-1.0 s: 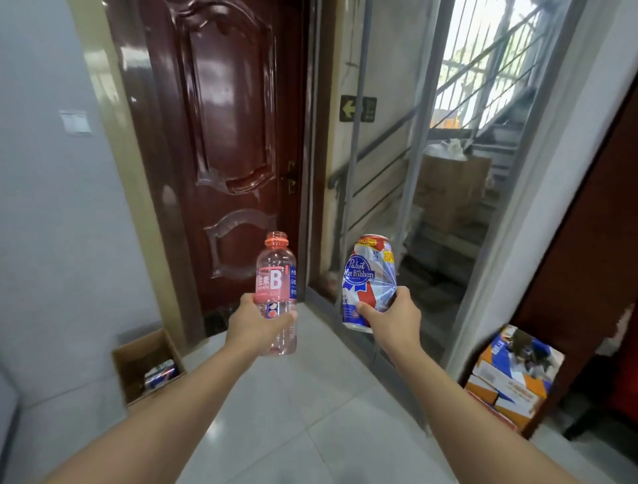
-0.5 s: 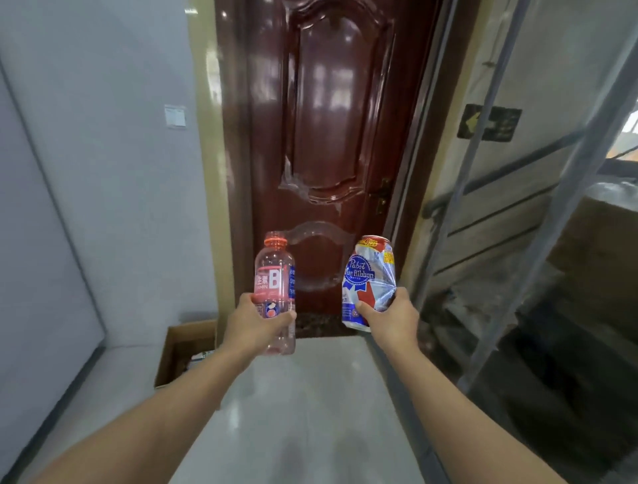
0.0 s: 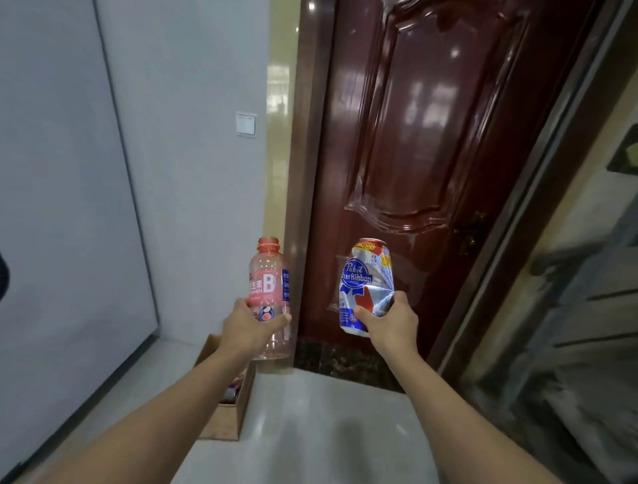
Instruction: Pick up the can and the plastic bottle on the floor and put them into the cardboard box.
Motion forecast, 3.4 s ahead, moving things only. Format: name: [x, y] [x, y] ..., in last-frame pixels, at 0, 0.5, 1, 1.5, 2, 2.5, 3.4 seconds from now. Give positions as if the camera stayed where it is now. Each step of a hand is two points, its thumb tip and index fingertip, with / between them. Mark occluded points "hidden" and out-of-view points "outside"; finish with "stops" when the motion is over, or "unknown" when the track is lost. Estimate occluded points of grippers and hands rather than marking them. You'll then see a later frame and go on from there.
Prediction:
pink plastic bottle: [269, 297] [262, 257] [242, 256] [203, 260] [200, 294] [216, 343] [223, 397]
dented Pabst Blue Ribbon can: [366, 286] [325, 236] [281, 224] [233, 233] [211, 266] [220, 319] [227, 376]
left hand: [287, 313]/[258, 301] [276, 266]/[252, 261] [259, 258]/[235, 263] [219, 259]/[200, 268] [212, 287]/[201, 302] [223, 334]/[216, 352] [231, 388]/[222, 405]
right hand: [355, 305]/[379, 297] [321, 251]/[335, 245] [281, 235]/[289, 227] [236, 241]/[241, 234] [216, 272]/[218, 265] [226, 323]/[226, 317] [231, 378]/[230, 371]

